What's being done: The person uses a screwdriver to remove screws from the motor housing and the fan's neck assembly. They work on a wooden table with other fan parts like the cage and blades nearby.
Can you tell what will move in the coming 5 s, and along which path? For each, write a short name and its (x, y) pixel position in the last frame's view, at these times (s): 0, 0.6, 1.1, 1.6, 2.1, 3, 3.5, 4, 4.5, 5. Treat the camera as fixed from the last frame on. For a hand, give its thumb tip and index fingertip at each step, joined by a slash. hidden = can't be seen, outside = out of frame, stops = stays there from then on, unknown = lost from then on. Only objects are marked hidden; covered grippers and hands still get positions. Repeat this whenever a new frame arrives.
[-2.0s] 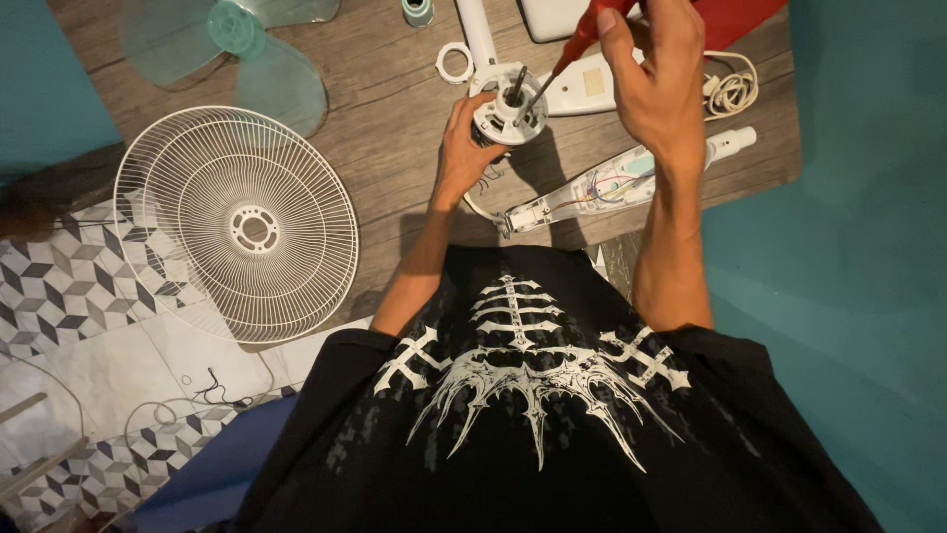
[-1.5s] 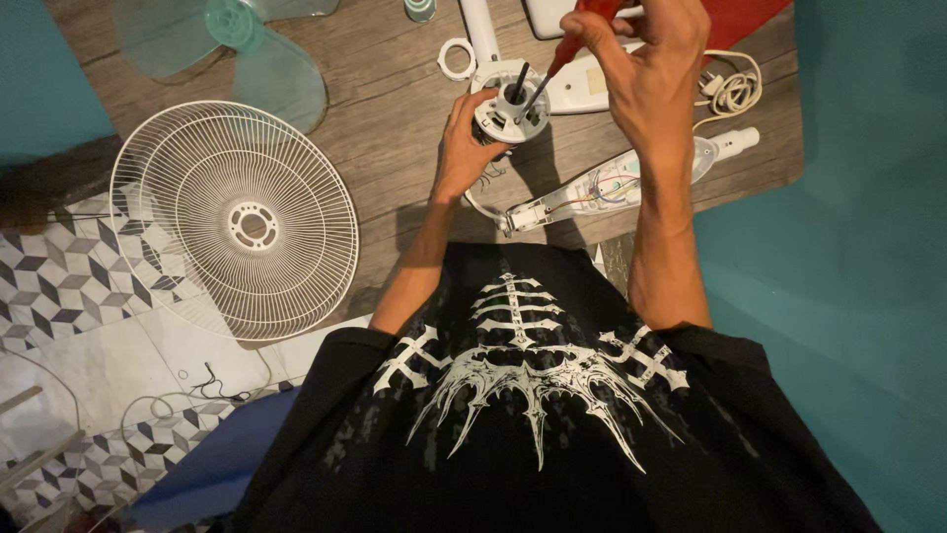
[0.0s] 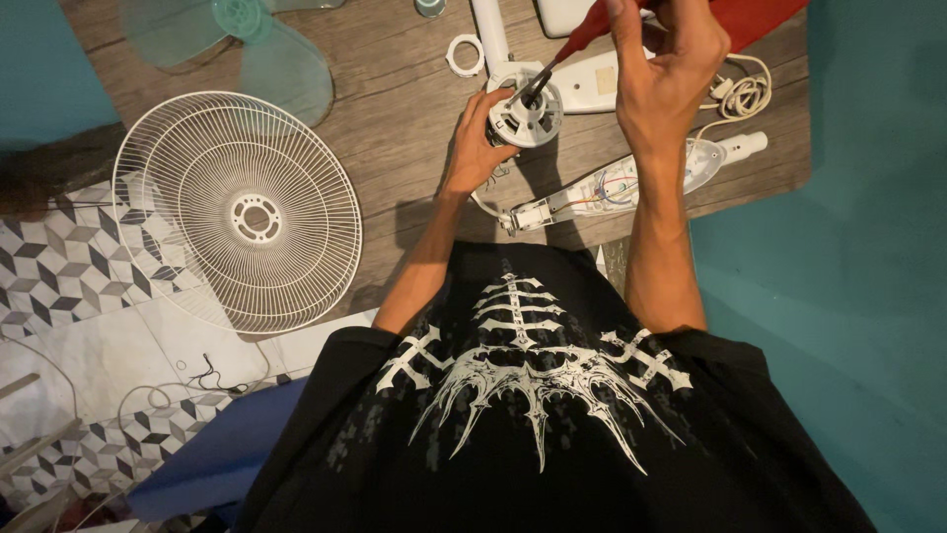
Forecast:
red screwdriver with yellow cap: (586, 31) (587, 32) (579, 27) (578, 28) (573, 32) (578, 40) (577, 42) (574, 44) stops
right hand: outside outside outside outside (620, 1)/(600, 4) outside (582, 17)/(616, 17) outside/(595, 4) (585, 9)/(597, 5) (579, 26)/(608, 9)

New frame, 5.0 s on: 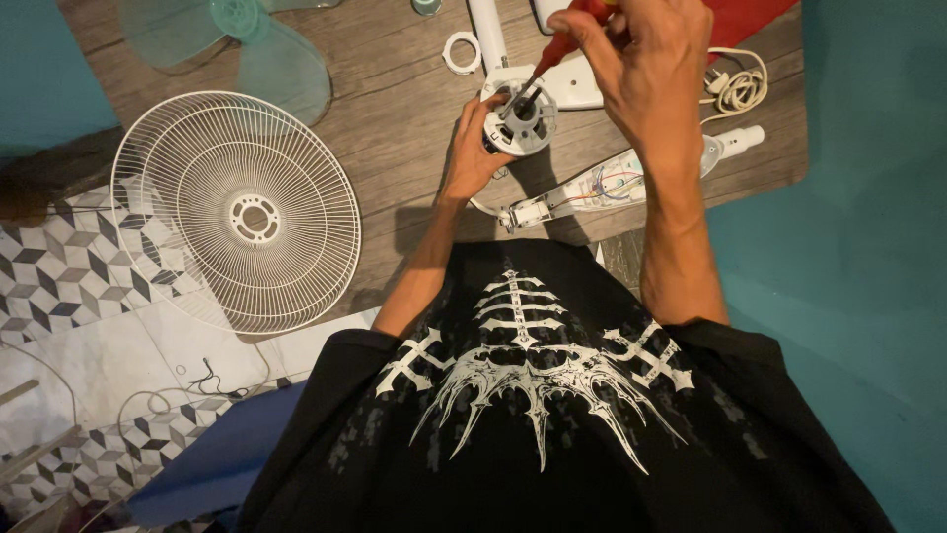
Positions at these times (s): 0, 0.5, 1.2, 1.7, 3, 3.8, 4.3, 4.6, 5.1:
red screwdriver with yellow cap: (559, 46) (547, 50) (547, 46) (544, 47) (531, 57) (538, 60) (528, 65) stops
right hand: (566, 24)/(595, 7) (535, 36)/(561, 6) (568, 22)/outside (560, 34)/(562, 2) (510, 61)/outside (554, 52)/outside (512, 45)/(524, 7) (536, 68)/(531, 8) (531, 60)/(534, 10)

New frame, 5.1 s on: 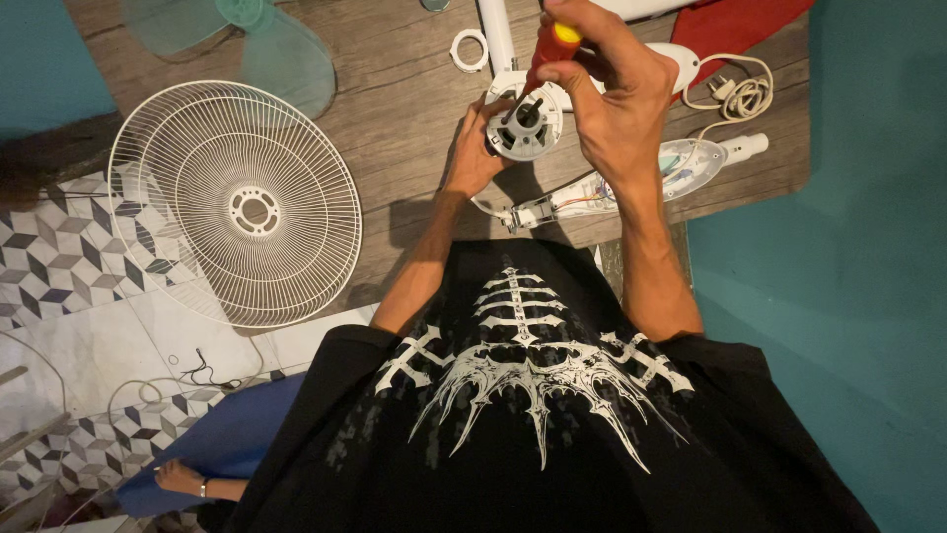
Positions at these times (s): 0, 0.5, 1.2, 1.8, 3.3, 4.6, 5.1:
red screwdriver with yellow cap: (543, 64) (545, 64) (668, 61) (705, 94) (566, 134) (507, 84) (507, 84)
fan motor with white front plate: (524, 126) (523, 128) (527, 134) (520, 134) (445, 119) (380, 80) (380, 80)
white fan neck cover: (658, 64) (658, 64) (658, 64) (658, 64) (658, 64) (592, 95) (586, 101)
left hand: (526, 158)/(510, 104) (519, 158)/(509, 106) (528, 163)/(514, 114) (520, 164)/(504, 118) (445, 149)/(406, 117) (413, 175)/(389, 169) (484, 149)/(478, 128)
right hand: (545, 60)/(552, 9) (549, 52)/(577, 26) outside (794, 51)/(795, 39) (601, 102)/(612, 110) (579, 107)/(566, 45) (577, 117)/(562, 59)

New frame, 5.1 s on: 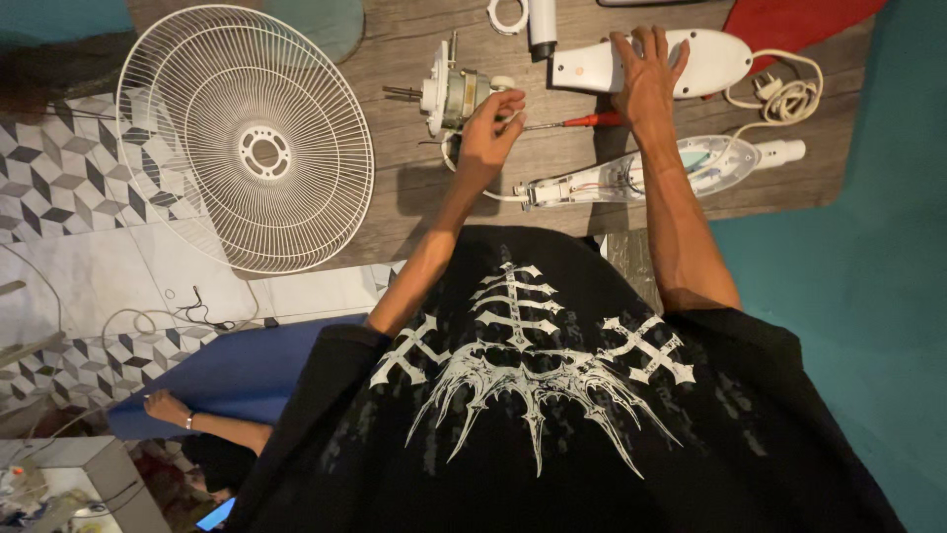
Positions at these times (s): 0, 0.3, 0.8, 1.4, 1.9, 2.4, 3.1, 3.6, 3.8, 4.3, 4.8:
red screwdriver with yellow cap: (586, 121) (586, 121) (586, 121) (586, 121) (586, 121) (586, 121) (586, 121) (586, 121) (586, 121) (550, 53) (590, 18)
white fan neck cover: (654, 65) (643, 55) (633, 67) (625, 89) (627, 83) (628, 100) (629, 108) (630, 111) (628, 113) (611, 114) (608, 113)
left hand: (523, 118)/(520, 95) (549, 112)/(539, 54) (547, 128)/(549, 76) (544, 147)/(542, 103) (542, 143)/(539, 100) (535, 151)/(534, 113) (600, 162)/(594, 88) (604, 160)/(605, 90) (605, 161)/(604, 89) (598, 159)/(595, 105) (600, 157)/(599, 90)
right hand: (620, 99)/(614, 34) (612, 103)/(608, 38) (601, 130)/(588, 62) (600, 143)/(580, 86) (593, 144)/(577, 82) (589, 157)/(582, 87) (665, 153)/(693, 80) (663, 156)/(694, 86) (673, 151)/(693, 80) (576, 80)/(577, 45) (610, 47)/(616, 24)

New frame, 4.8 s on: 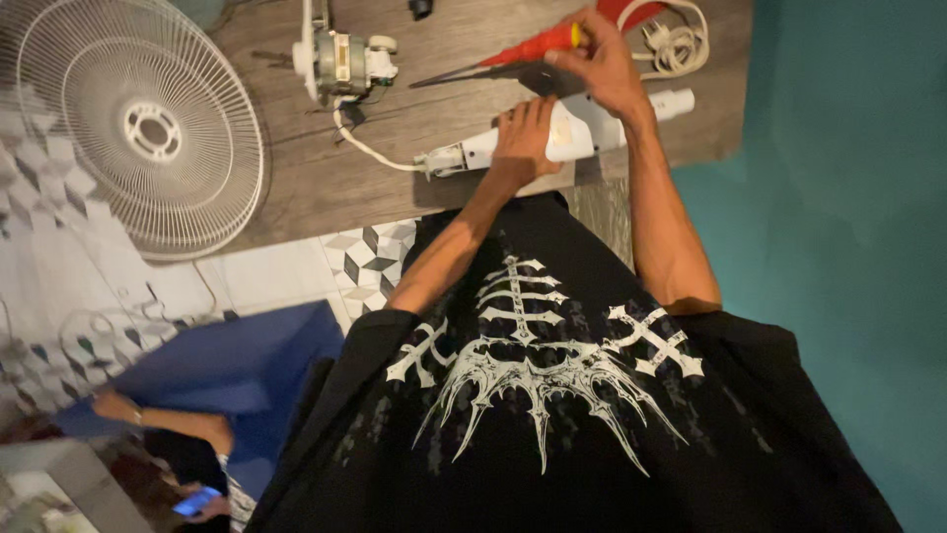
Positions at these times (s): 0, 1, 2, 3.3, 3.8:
red screwdriver with yellow cap: (515, 53) (763, 156) (756, 131) (748, 128) (779, 85)
right hand: (555, 58)/(560, 33) (740, 178)/(775, 162) (693, 166)/(722, 129) (675, 137)/(724, 128) (750, 90)/(779, 99)

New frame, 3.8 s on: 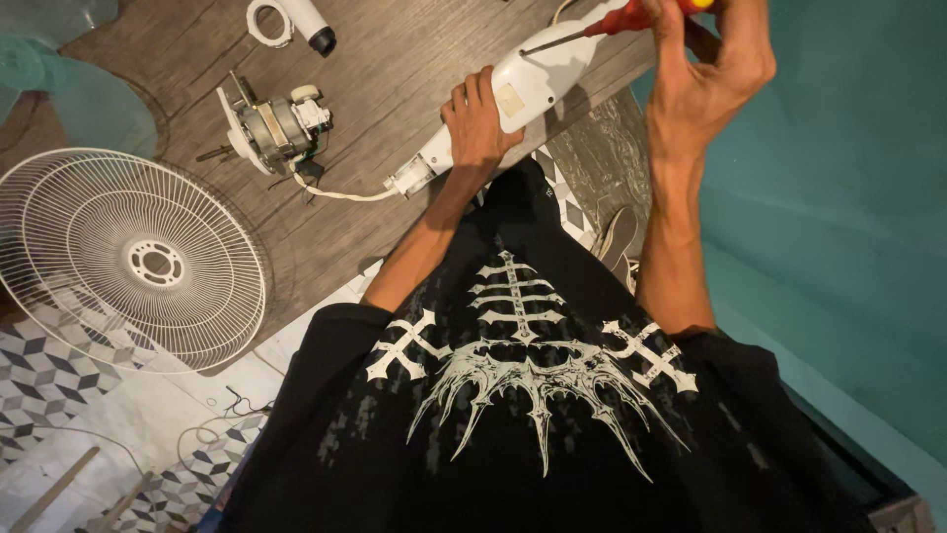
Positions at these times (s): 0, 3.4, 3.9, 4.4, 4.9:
red screwdriver with yellow cap: (621, 19) hidden hidden outside outside

